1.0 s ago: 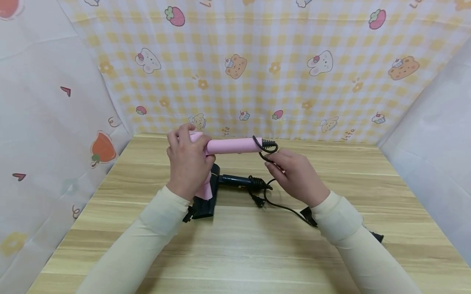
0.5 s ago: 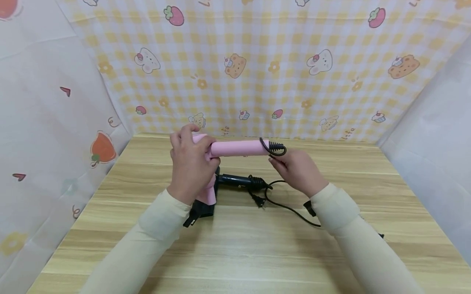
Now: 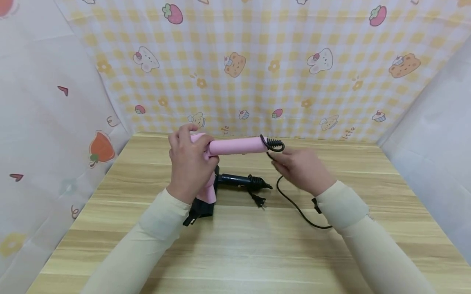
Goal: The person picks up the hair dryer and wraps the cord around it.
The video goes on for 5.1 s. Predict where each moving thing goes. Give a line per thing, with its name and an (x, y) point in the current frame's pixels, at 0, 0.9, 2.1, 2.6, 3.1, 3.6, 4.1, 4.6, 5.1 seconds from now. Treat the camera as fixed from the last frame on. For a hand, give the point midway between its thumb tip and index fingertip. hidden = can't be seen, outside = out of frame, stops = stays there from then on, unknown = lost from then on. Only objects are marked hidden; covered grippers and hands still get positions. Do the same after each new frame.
pink hair dryer with black cord: (222, 148) (221, 154) (227, 158) (225, 156) (223, 153) (221, 154) (224, 156) (227, 157) (228, 159)
right hand: (271, 162) (267, 171) (268, 147) (265, 170) (260, 176) (268, 182) (271, 176) (276, 162) (271, 151)

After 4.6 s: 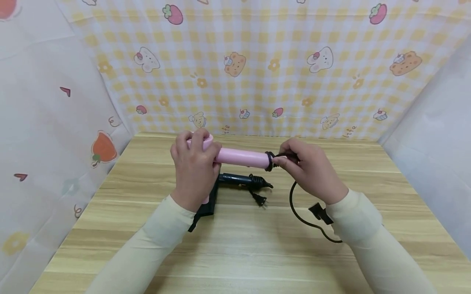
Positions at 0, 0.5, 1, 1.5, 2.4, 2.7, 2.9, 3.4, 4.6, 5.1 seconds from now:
pink hair dryer with black cord: (227, 156) (228, 158) (228, 159) (227, 158) (224, 157) (223, 157) (224, 158) (222, 158) (229, 166) (227, 163)
left hand: (215, 152) (217, 153) (216, 154) (217, 154) (213, 153) (213, 153) (213, 154) (212, 154) (220, 162) (216, 160)
right hand: (276, 161) (271, 150) (268, 154) (265, 169) (257, 188) (257, 198) (258, 204) (266, 190) (272, 159) (273, 182)

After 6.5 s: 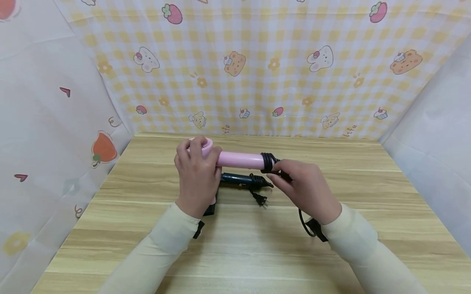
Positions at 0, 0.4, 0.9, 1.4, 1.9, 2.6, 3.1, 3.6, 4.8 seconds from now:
pink hair dryer with black cord: (226, 158) (224, 159) (226, 161) (229, 163) (228, 163) (220, 157) (222, 160) (226, 164) (230, 170)
right hand: (269, 178) (268, 166) (271, 159) (275, 150) (265, 160) (257, 185) (261, 184) (263, 172) (267, 162)

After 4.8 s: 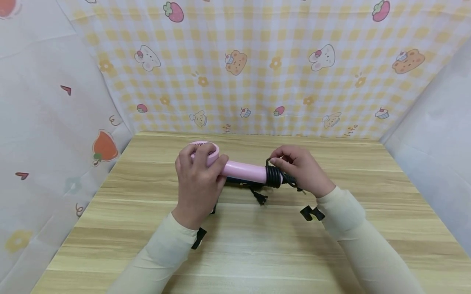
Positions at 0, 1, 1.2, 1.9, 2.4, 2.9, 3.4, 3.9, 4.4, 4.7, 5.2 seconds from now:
pink hair dryer with black cord: (231, 169) (226, 162) (225, 163) (231, 171) (233, 173) (232, 173) (230, 170) (234, 171) (244, 175) (247, 178) (252, 184)
left hand: (221, 163) (216, 158) (214, 159) (221, 166) (223, 168) (223, 168) (222, 165) (224, 167) (236, 171) (239, 175) (245, 186)
right hand: (269, 162) (259, 197) (260, 197) (268, 191) (268, 179) (264, 174) (257, 171) (258, 177) (269, 192) (271, 196) (279, 194)

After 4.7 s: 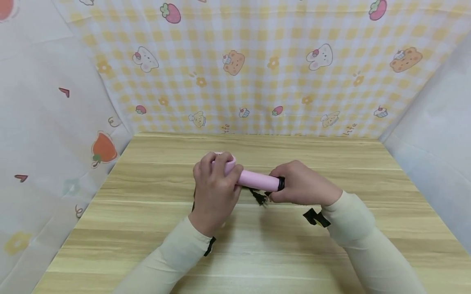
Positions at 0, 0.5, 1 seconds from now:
pink hair dryer with black cord: (245, 178) (250, 184) (250, 193)
left hand: (237, 175) (244, 186) (244, 195)

